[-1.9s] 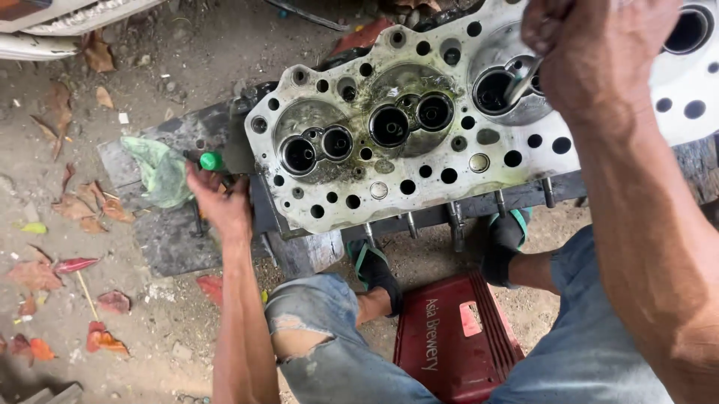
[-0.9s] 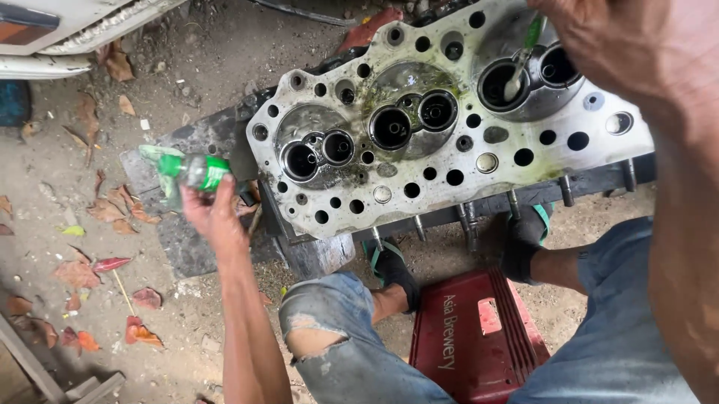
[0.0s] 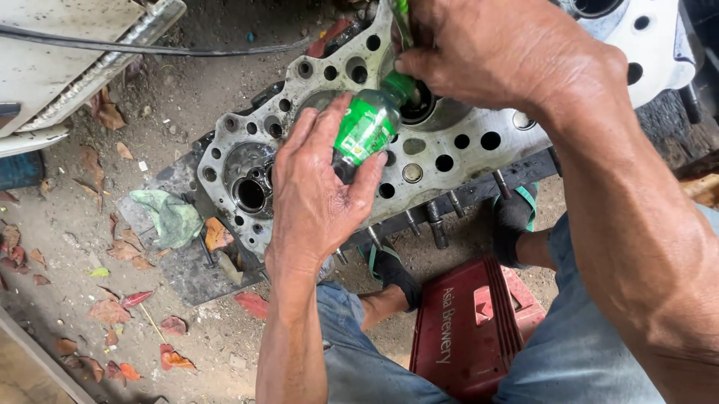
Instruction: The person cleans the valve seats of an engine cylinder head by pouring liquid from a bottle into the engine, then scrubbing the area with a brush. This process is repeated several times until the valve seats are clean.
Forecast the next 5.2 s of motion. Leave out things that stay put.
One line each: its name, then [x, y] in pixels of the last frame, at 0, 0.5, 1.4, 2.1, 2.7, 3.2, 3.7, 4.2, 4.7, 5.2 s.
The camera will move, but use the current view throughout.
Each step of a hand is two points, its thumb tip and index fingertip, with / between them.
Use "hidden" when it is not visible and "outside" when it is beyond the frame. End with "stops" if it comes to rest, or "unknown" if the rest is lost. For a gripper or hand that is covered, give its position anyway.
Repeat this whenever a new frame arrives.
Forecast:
plastic bottle with green cap and label: [367, 127] [354, 127] [339, 150] [331, 149] [334, 152] [335, 149] [321, 151] [330, 147] [409, 106] [376, 133]
green toothbrush: [404, 28] [410, 28] [396, 38] [391, 43] [374, 53] [390, 40] [398, 64] [485, 1] [484, 1] [478, 13]
left hand: [381, 163]/[351, 101] [371, 165]/[330, 103] [370, 180]/[297, 139] [365, 179]/[293, 139] [364, 183]/[293, 141] [366, 184]/[295, 140] [353, 184]/[284, 142] [360, 178]/[300, 135] [418, 135]/[393, 88] [397, 169]/[340, 119]
right hand: [418, 67]/[425, 54] [410, 60]/[413, 59] [414, 68]/[422, 65] [409, 65]/[405, 50] [389, 79]/[387, 84] [405, 66]/[413, 69] [394, 86]/[400, 86] [472, 27]/outside [465, 39]/[461, 22] [482, 21]/[485, 33]

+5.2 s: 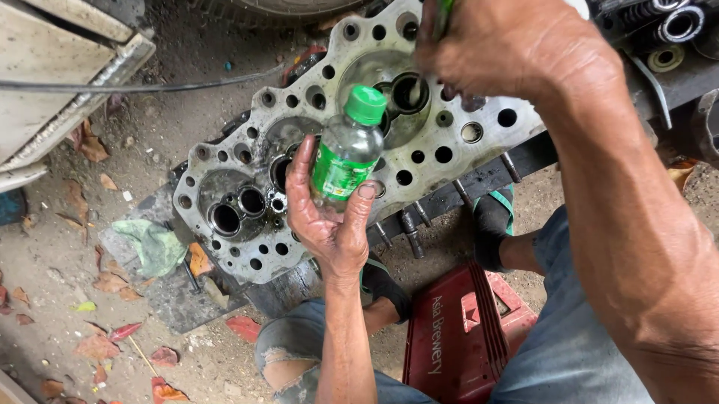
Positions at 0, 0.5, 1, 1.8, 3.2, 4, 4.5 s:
plastic bottle with green cap and label: [347, 153] [338, 150] [334, 152] [337, 151] [333, 148] [349, 141] [435, 71]
green toothbrush: [436, 31] [402, 49] [429, 33] [416, 37] hidden [467, 43] hidden
left hand: [371, 186]/[312, 141] [359, 190]/[299, 143] [358, 194]/[295, 148] [358, 199]/[294, 151] [354, 192]/[293, 146] [371, 176]/[318, 135] [428, 105]/[416, 45]
right hand: [440, 39]/[445, 50] [409, 69]/[419, 63] [412, 58]/[429, 57] [391, 61]/[419, 43] unknown

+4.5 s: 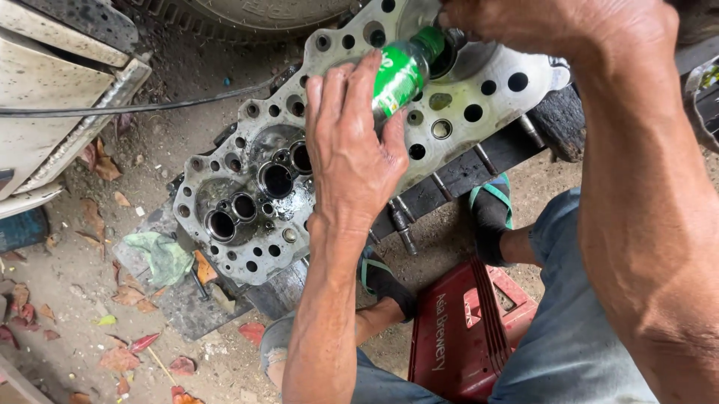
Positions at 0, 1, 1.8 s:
plastic bottle with green cap and label: [398, 76] [359, 114] [347, 121]
left hand: [397, 108]/[375, 54] [374, 158]/[325, 113] [362, 162]/[313, 121]
right hand: [560, 89]/[558, 92] [497, 72]/[499, 79] [415, 41]/[419, 48]

